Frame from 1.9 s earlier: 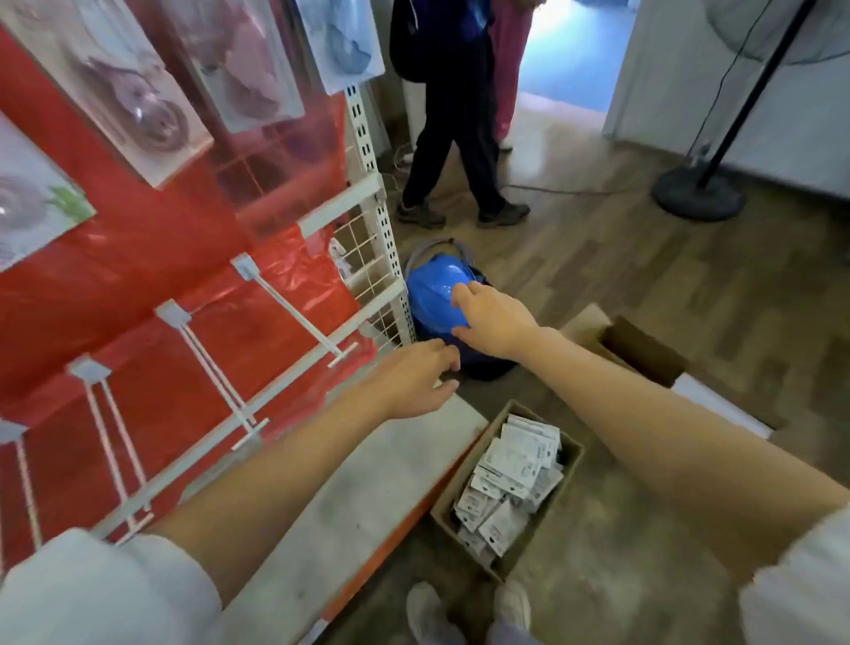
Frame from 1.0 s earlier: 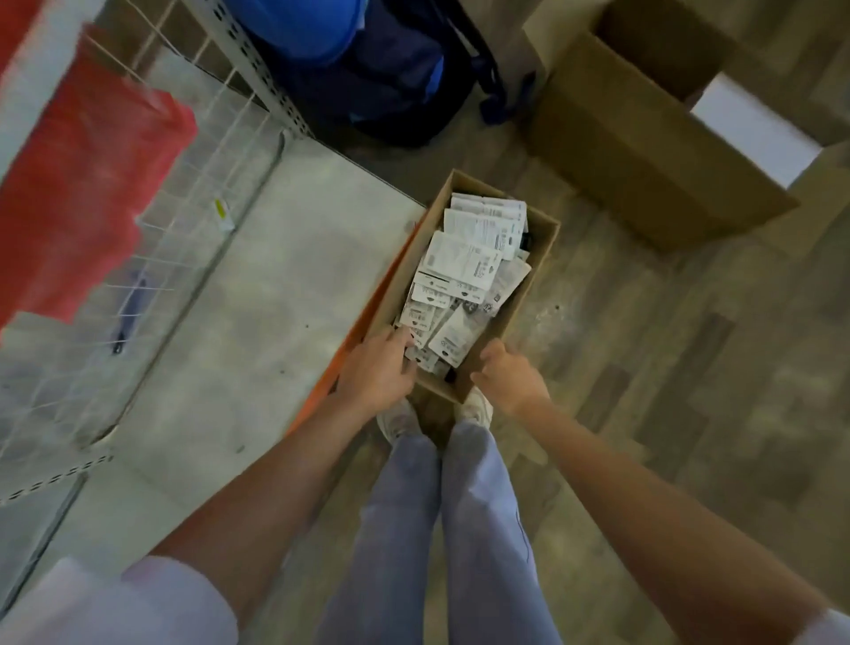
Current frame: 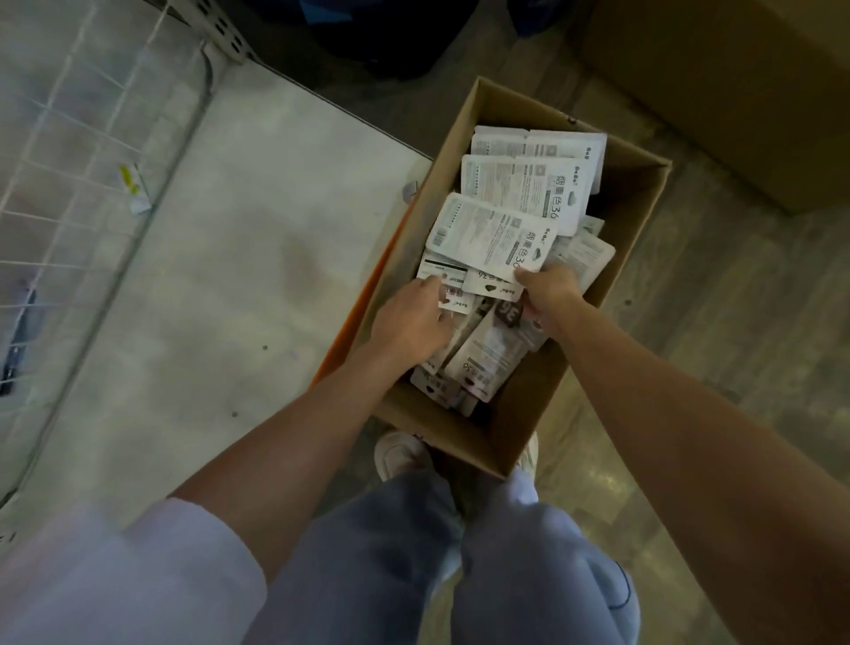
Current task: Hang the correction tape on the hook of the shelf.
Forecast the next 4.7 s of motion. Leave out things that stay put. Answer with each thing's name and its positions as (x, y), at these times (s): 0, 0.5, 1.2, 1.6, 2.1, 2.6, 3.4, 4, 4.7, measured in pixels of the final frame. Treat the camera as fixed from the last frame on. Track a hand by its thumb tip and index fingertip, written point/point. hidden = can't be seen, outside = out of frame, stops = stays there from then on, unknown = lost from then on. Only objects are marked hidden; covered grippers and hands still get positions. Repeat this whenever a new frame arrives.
purple correction tape pack: (490, 237) (483, 349) (497, 451) (501, 448) hidden hidden hidden hidden hidden
left hand: (447, 307)/(443, 292) (424, 345)/(419, 328) (412, 401)/(412, 372) (445, 396)/(433, 334) unknown
right hand: (517, 271)/(517, 270) (531, 367)/(531, 357) (580, 372)/(556, 352) (582, 355)/(549, 348) unknown

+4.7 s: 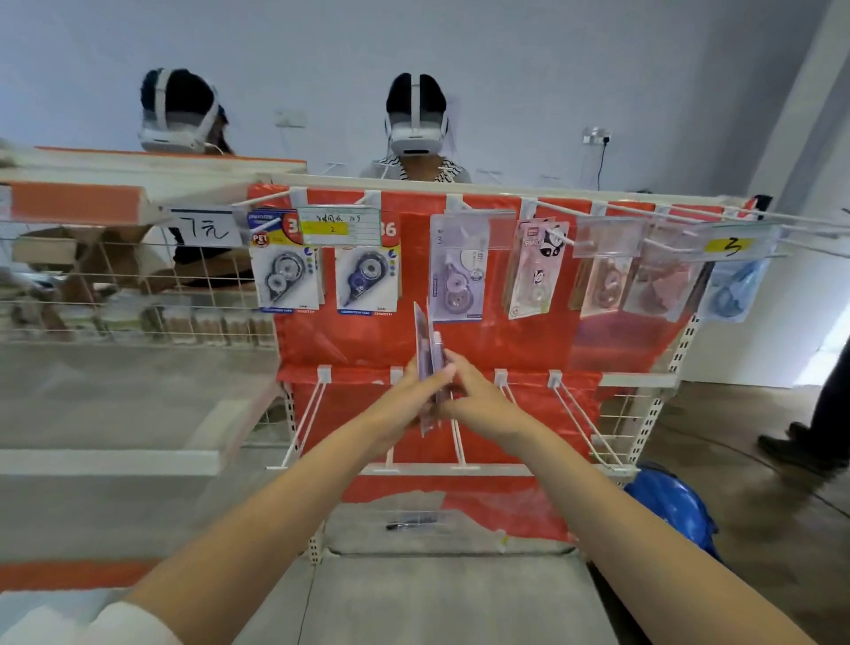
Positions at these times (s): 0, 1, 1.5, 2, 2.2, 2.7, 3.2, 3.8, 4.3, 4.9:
purple correction tape pack: (424, 368) (382, 331) (410, 321) (398, 327) (394, 323) (387, 333) (415, 330) (445, 302) (485, 297) (464, 281)
purple correction tape pack: (437, 362) (445, 305) (481, 295) (479, 274) (475, 272) (466, 273) (440, 246) (440, 246) (440, 246) hidden
left hand: (452, 366)/(448, 347) (385, 341)/(385, 328) (416, 327)/(416, 317) (409, 331)/(405, 322) (405, 330)/(397, 322) (395, 338)/(391, 333) (415, 336)/(410, 328) (419, 349)/(412, 348) (429, 360)/(430, 354) (410, 353)/(407, 346)
right hand: (432, 407)/(424, 355) (449, 324)/(471, 297) (466, 315)/(480, 307) (463, 302)/(481, 287) (463, 297)/(485, 276) (479, 334)/(486, 312) (448, 369)/(441, 346) (426, 326)/(448, 311) (478, 315)/(492, 316) (455, 305)/(476, 302)

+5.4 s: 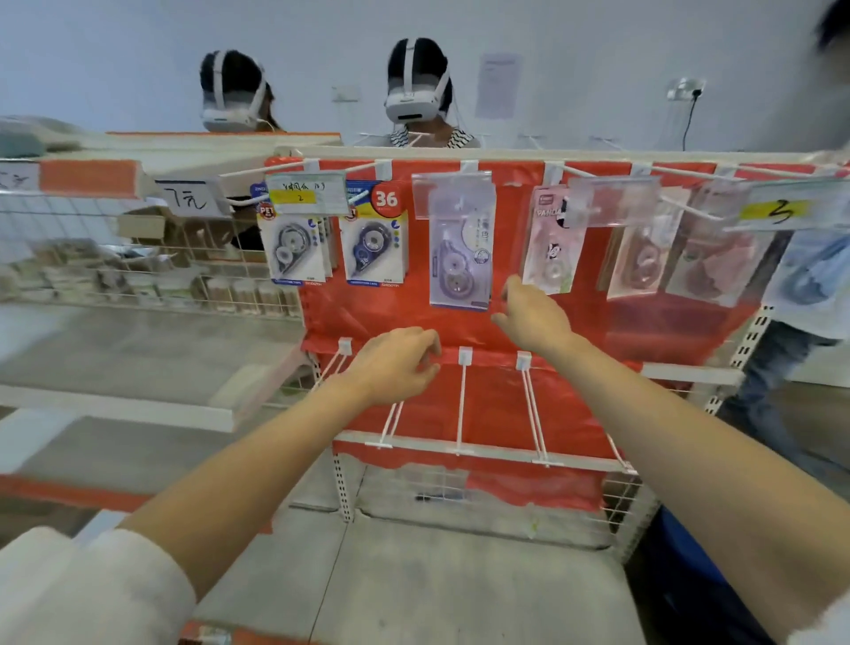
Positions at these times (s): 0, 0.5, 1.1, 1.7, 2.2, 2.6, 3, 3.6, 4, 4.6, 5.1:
purple correction tape pack: hidden hidden hidden outside outside outside outside outside outside (715, 412) (497, 327)
pink panda correction tape pack: hidden hidden hidden outside outside outside outside outside (792, 630) (666, 436) (455, 342)
left hand: (440, 359)/(439, 349) (570, 426)/(566, 413) outside/(673, 632) outside outside outside outside outside (803, 592)/(795, 607) (650, 420)/(645, 399) (459, 343)/(447, 320)
right hand: (495, 313)/(508, 296) (593, 383)/(589, 360) outside outside outside outside outside outside (811, 627)/(804, 612) (672, 415)/(668, 408) (478, 349)/(465, 350)

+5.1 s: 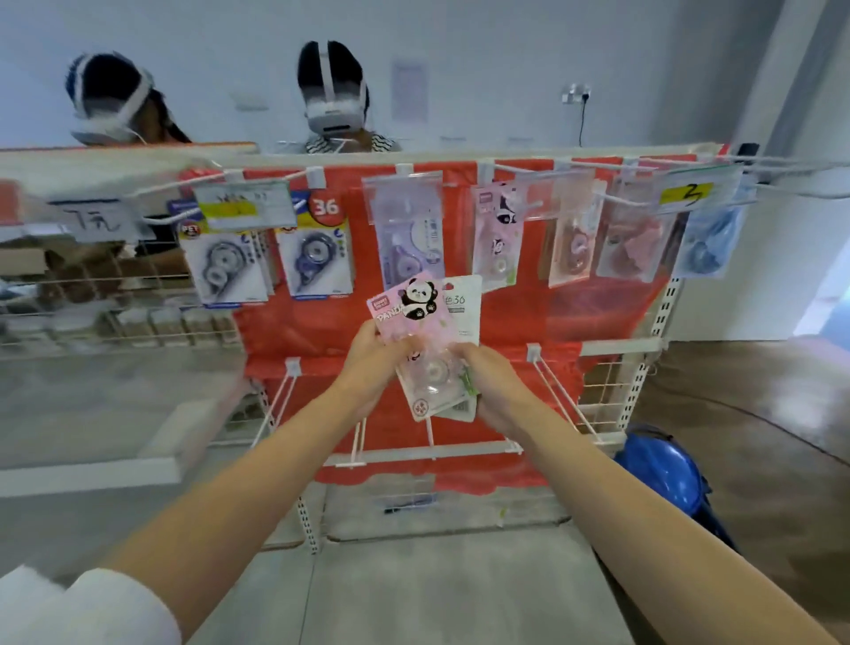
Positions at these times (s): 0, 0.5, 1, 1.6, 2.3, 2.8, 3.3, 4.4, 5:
purple correction tape pack: (460, 326) (370, 354) (334, 348) (378, 333) (444, 300) (484, 300) (444, 308) (482, 315) (430, 303)
pink panda correction tape pack: (421, 346) (330, 347) (304, 394) (411, 289) (499, 276) (549, 269) (505, 256) (501, 239) (501, 239)
left hand: (423, 346)/(406, 325) (340, 319)/(319, 304) (338, 342)/(317, 319) (371, 325)/(367, 313) (439, 298)/(434, 285) (484, 296)/(476, 281) (452, 300)/(437, 286) (491, 307)/(481, 293) (428, 295)/(410, 289)
right hand: (444, 350)/(431, 352) (370, 322)/(348, 328) (314, 365)/(345, 317) (389, 325)/(388, 324) (502, 279)/(502, 270) (562, 264)/(559, 270) (524, 274)/(517, 281) (537, 318)/(525, 307) (443, 322)/(448, 294)

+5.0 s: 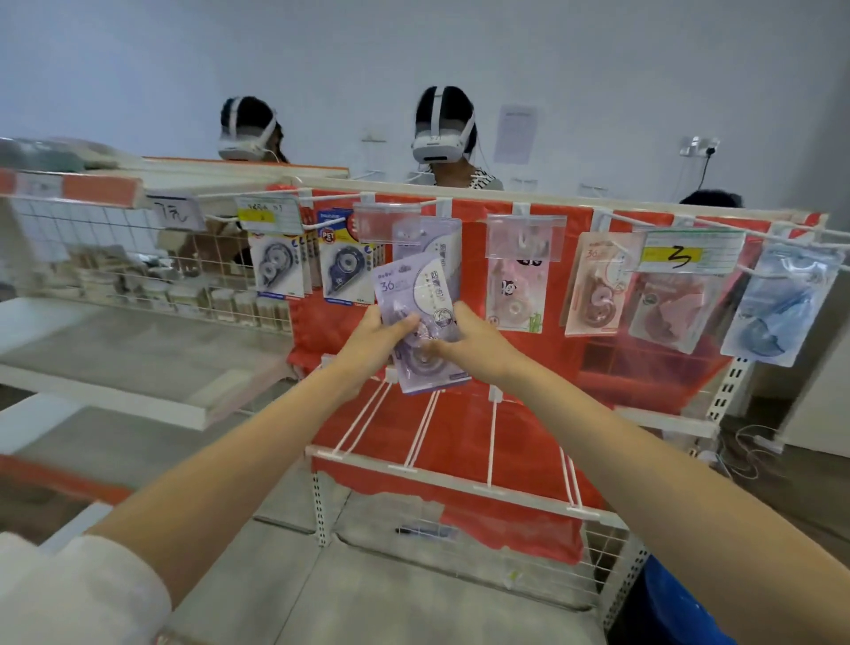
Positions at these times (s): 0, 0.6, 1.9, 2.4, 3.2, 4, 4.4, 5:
purple correction tape pack: (421, 323) (412, 291) (428, 272) (422, 267) stops
left hand: (414, 315)/(404, 307) (380, 357)/(377, 343) (417, 363)/(428, 352) (504, 439)/(523, 429) outside/(621, 636) outside outside outside
right hand: (414, 340)/(434, 317) (404, 307)/(425, 289) (433, 323)/(459, 307) (545, 406)/(556, 393) outside/(671, 628) outside outside outside

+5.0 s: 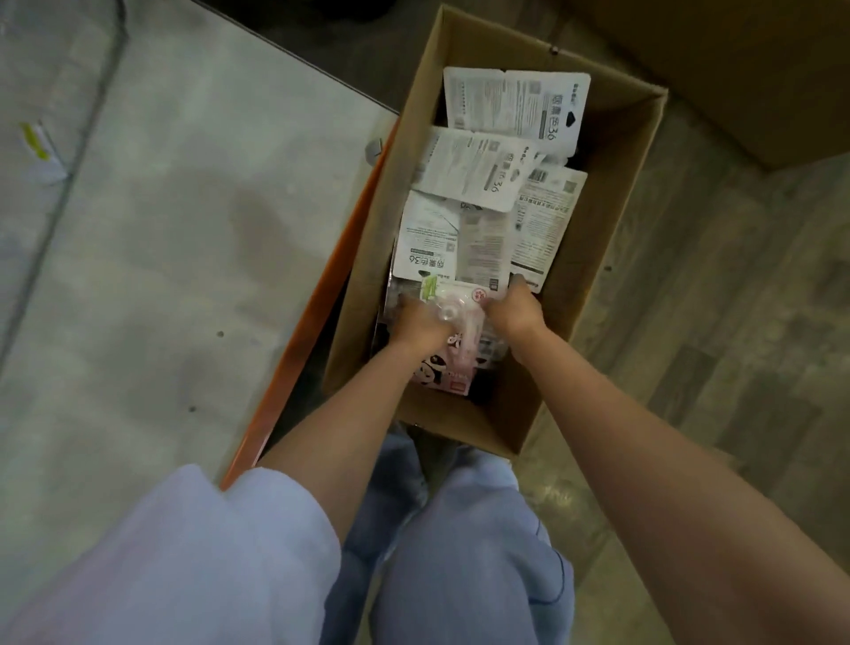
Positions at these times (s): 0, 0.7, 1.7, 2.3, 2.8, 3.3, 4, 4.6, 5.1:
pink panda correction tape pack: (449, 335) (454, 437) hidden hidden hidden hidden hidden hidden hidden
white PET 36 correction tape pack: (485, 255) (608, 224) hidden hidden hidden hidden hidden hidden hidden
left hand: (458, 326)/(431, 306) (430, 330)/(442, 320) unknown
right hand: (486, 297)/(496, 284) (665, 347)/(559, 281) unknown

